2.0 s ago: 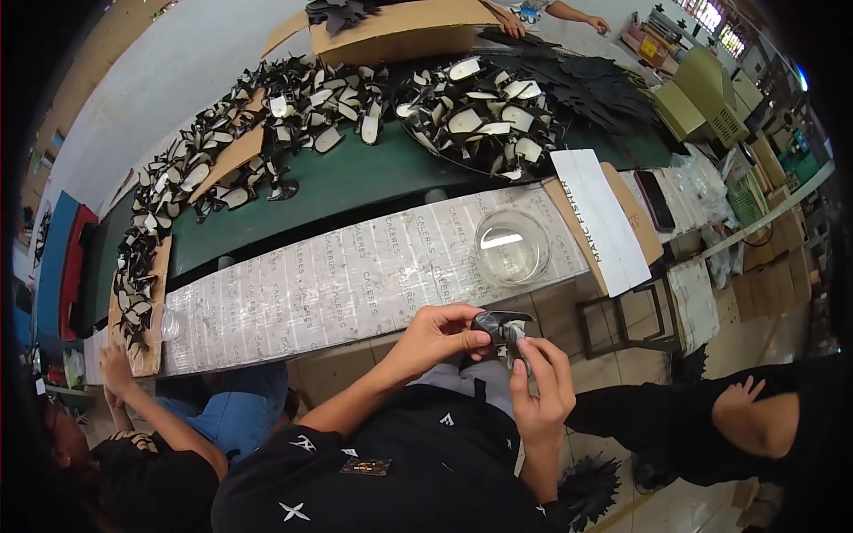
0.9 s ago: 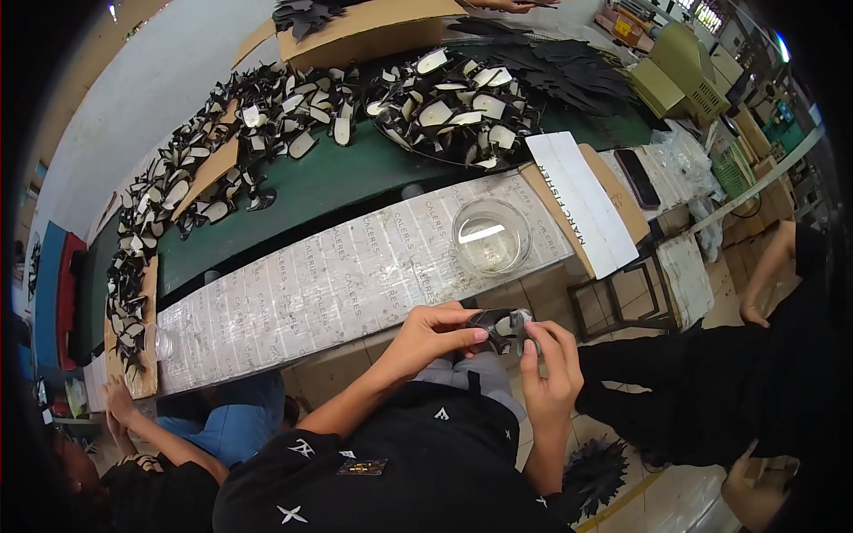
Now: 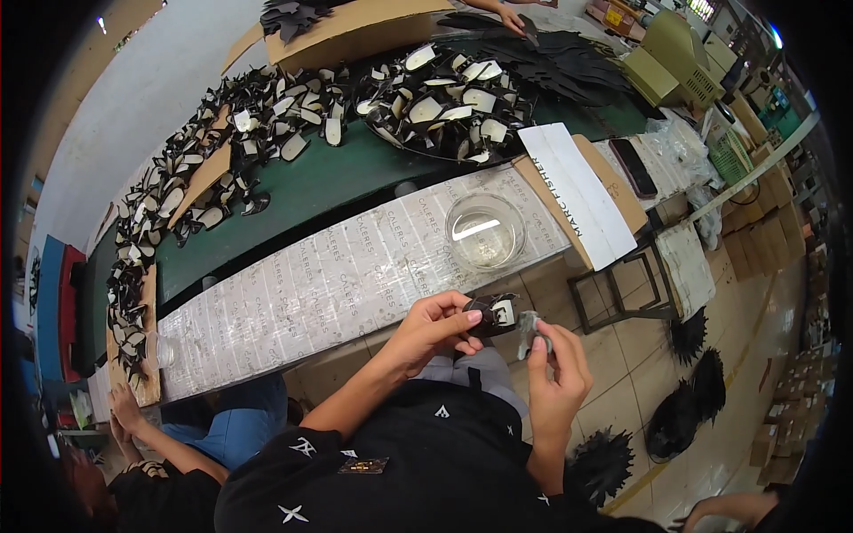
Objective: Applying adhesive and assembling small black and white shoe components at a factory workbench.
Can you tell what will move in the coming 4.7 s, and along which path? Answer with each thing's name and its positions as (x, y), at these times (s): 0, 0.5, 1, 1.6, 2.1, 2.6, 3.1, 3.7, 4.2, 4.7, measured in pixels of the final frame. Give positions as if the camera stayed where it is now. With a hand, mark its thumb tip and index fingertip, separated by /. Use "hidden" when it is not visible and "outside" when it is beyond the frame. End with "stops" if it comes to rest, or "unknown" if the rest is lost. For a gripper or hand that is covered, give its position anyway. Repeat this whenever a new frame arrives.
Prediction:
small grey cloth: (529, 333) (520, 331) (518, 340) (562, 340) (578, 349) (570, 336) (561, 324) (519, 348) (506, 345) (524, 340)
black and white shoe heel: (492, 314) (496, 323) (493, 325) (485, 236) hidden hidden hidden hidden hidden hidden
black and white shoe heel: hidden hidden hidden hidden hidden (239, 185) (320, 200) (484, 327) (494, 326) (495, 328)
left hand: (475, 313)/(479, 315) (482, 328)/(483, 324) (479, 327)/(481, 325) (482, 242)/(479, 235) (505, 82)/(506, 65) (260, 203)/(251, 195) (330, 217)/(329, 200) (469, 338)/(478, 295) (482, 331)/(490, 308) (482, 335)/(490, 309)
right hand: (540, 342)/(543, 325) (533, 339)/(534, 322) (531, 348)/(531, 331) (590, 336)/(576, 324) (602, 351)/(592, 338) (585, 319)/(577, 316) (580, 329)/(572, 316) (532, 362)/(534, 345) (515, 355)/(516, 338) (542, 349)/(540, 334)

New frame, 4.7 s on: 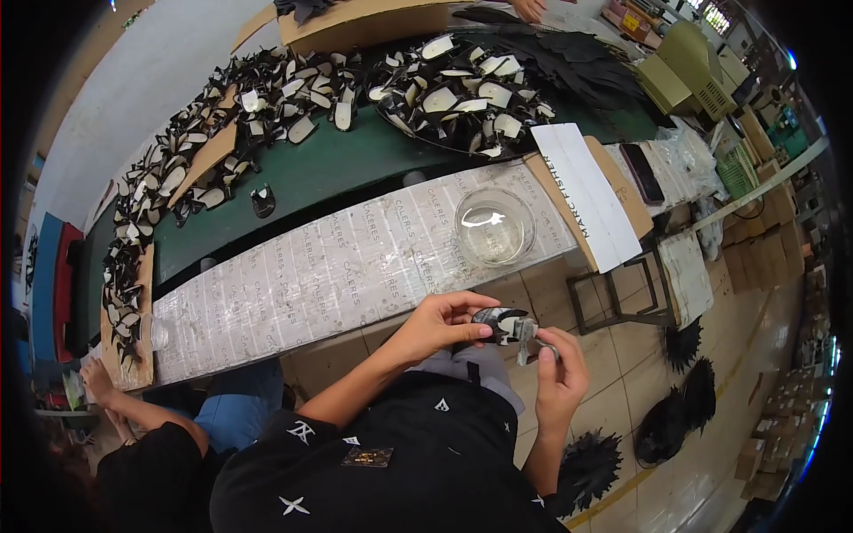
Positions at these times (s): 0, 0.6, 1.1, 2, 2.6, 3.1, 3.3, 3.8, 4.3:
small grey cloth: (529, 338) (531, 331) (524, 342) (526, 342) (533, 336) (552, 331) (558, 336) (518, 340) (497, 342)
black and white shoe heel: (500, 325) (498, 328) (498, 324) (500, 322) (503, 327) (504, 328) (502, 329) (481, 365) hidden
left hand: (487, 331)/(496, 305) (488, 336)/(496, 309) (487, 322)/(494, 304) (488, 318)/(493, 304) (492, 333)/(498, 311) (492, 331)/(500, 310) (483, 325)/(496, 307) (468, 354)/(494, 327) (506, 53)/(502, 29)
right hand: (546, 349)/(546, 334) (540, 342)/(541, 325) (535, 348)/(538, 332) (534, 349)/(539, 331) (542, 343)/(546, 326) (561, 338)/(565, 322) (571, 343)/(572, 329) (521, 338)/(512, 332) (510, 340)/(501, 336)

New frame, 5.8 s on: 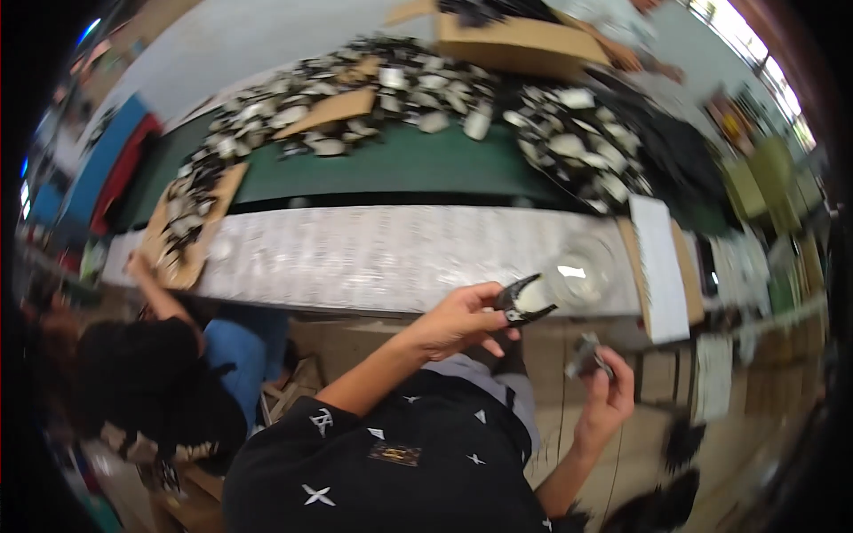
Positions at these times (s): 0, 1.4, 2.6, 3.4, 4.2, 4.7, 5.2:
small grey cloth: (586, 356) (577, 356) (577, 364) (580, 363) (582, 384) (527, 383) (586, 411)
black and white shoe heel: (525, 300) (553, 342) (552, 343) (549, 340) (554, 348) (528, 352) (581, 366)
left hand: (505, 313)/(517, 300) (543, 346)/(552, 342) (541, 339)/(541, 345) (539, 336)/(538, 342) (536, 334)/(548, 341) (528, 368)/(558, 350) (573, 349)/(574, 347)
right hand: (598, 371)/(602, 354) (585, 372)/(591, 357) (587, 376)/(594, 360) (586, 376)/(594, 360) (595, 390)/(599, 379) (538, 378)/(531, 371) (600, 405)/(603, 389)

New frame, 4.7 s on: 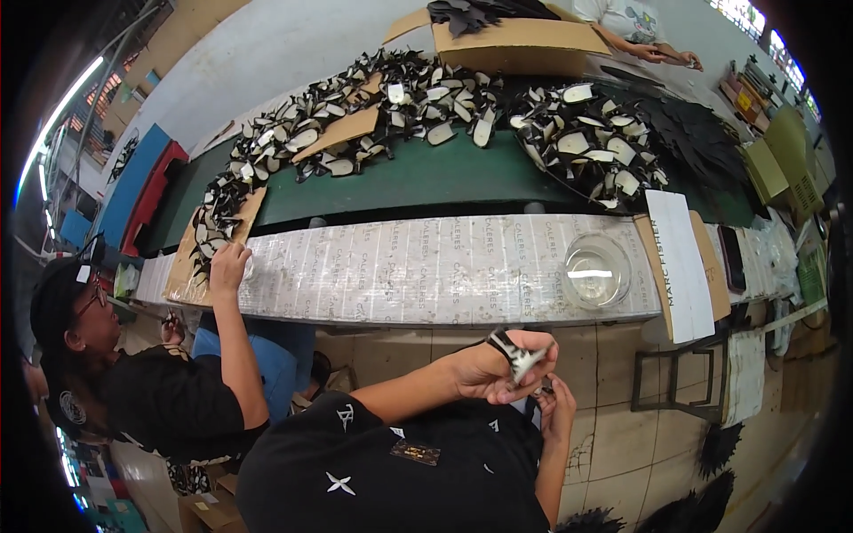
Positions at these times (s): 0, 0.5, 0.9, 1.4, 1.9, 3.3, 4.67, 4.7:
small grey cloth: (545, 386) (596, 415) (579, 418) (582, 402) (598, 390) (587, 381) (571, 379) (573, 379)
black and white shoe heel: (520, 358) (582, 370) (579, 372) (580, 355) (632, 174) hidden hidden hidden
black and white shoe heel: hidden hidden hidden hidden hidden (464, 270) (556, 351) (556, 352)
left hand: (519, 375)/(554, 354) (570, 353)/(575, 349) (567, 347)/(574, 352) (576, 323)/(581, 336) (624, 164)/(623, 162) (463, 275)/(464, 259) (543, 352)/(555, 330) (543, 352)/(555, 330)
right hand: (556, 380)/(549, 374) (611, 408)/(614, 391) (590, 424)/(600, 402) (587, 413)/(589, 389) (606, 397)/(614, 377) (616, 380)/(611, 368) (591, 383)/(589, 368) (594, 383)/(591, 369)

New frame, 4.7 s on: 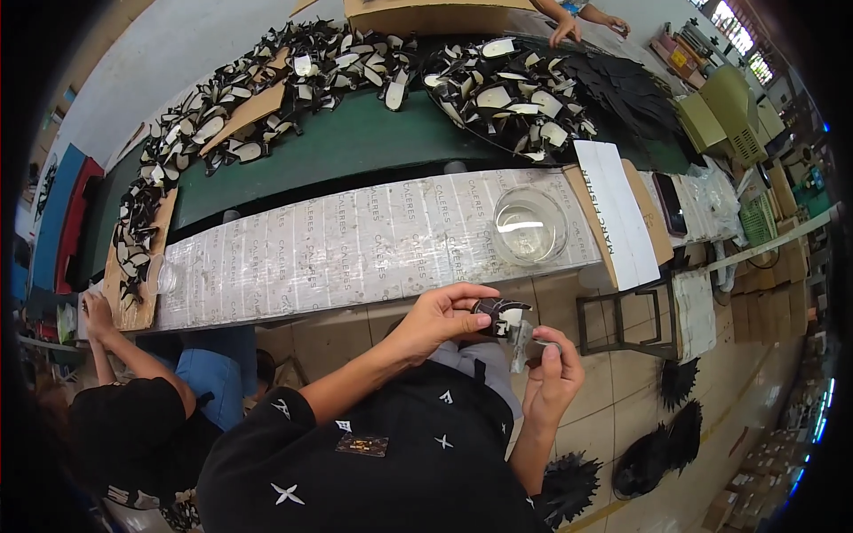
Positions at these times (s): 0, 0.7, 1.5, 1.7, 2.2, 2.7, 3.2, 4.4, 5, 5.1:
small grey cloth: (522, 344) (519, 320) (525, 342) (520, 344) (544, 335) (537, 337) (543, 332) (567, 337) (531, 343) (527, 344)
black and white shoe heel: (500, 317) (497, 320) (501, 322) (503, 322) (501, 318) (497, 319) (497, 316) (507, 337) (541, 372) (548, 362)
left hand: (487, 320)/(495, 295) (489, 329)/(494, 303) (488, 318)/(495, 305) (490, 319)/(497, 305) (486, 310)/(494, 300) (483, 312)/(490, 302) (488, 316)/(491, 301) (486, 327)/(499, 314) (514, 351)/(538, 339) (520, 349)/(541, 332)
right hand: (545, 346)/(540, 331) (526, 336)/(530, 320) (538, 347)/(544, 329) (529, 346)/(535, 328) (557, 343)/(562, 327) (548, 345)/(555, 329) (557, 340)/(563, 324) (582, 343)/(584, 330) (533, 348)/(522, 340) (523, 348)/(511, 341)

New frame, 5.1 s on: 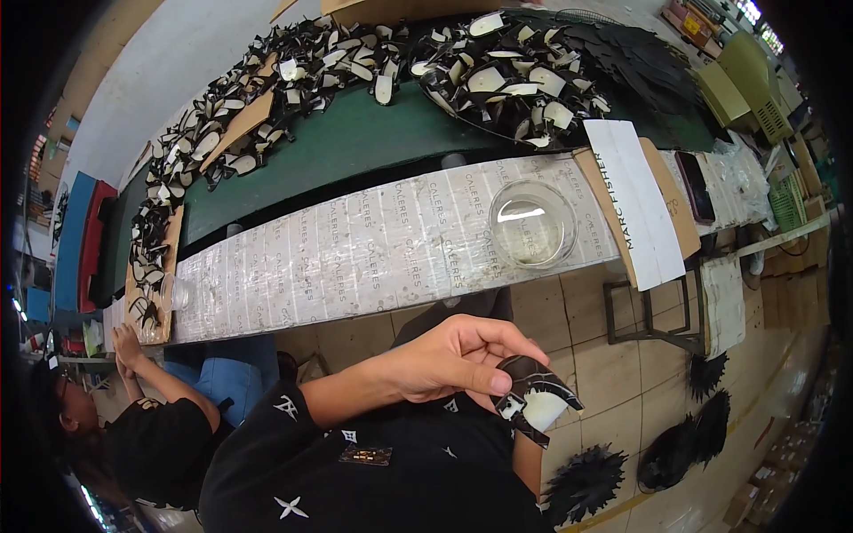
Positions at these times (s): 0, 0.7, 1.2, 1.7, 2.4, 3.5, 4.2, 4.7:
small grey cloth: (539, 349) (521, 346) (530, 344) hidden hidden (522, 341) (577, 357) (519, 356)
black and white shoe heel: (537, 398) (593, 26) (509, 22) hidden hidden hidden hidden hidden
black and white shoe heel: hidden hidden hidden hidden hidden (314, 99) (480, 287) (505, 324)
left hand: (502, 386)/(536, 360) (593, 33)/(588, 20) (476, 37)/(476, 16) (316, 108)/(303, 102) (340, 62)/(320, 66) (314, 97)/(304, 98) (451, 291)/(467, 274) (488, 330)/(500, 315)
right hand: (539, 349)/(527, 341) (534, 347)/(525, 339) (537, 344)/(528, 338) (532, 335)/(527, 321) (525, 346)/(517, 348) (535, 341)/(527, 333) (589, 376)/(594, 354) (522, 379)/(536, 360)

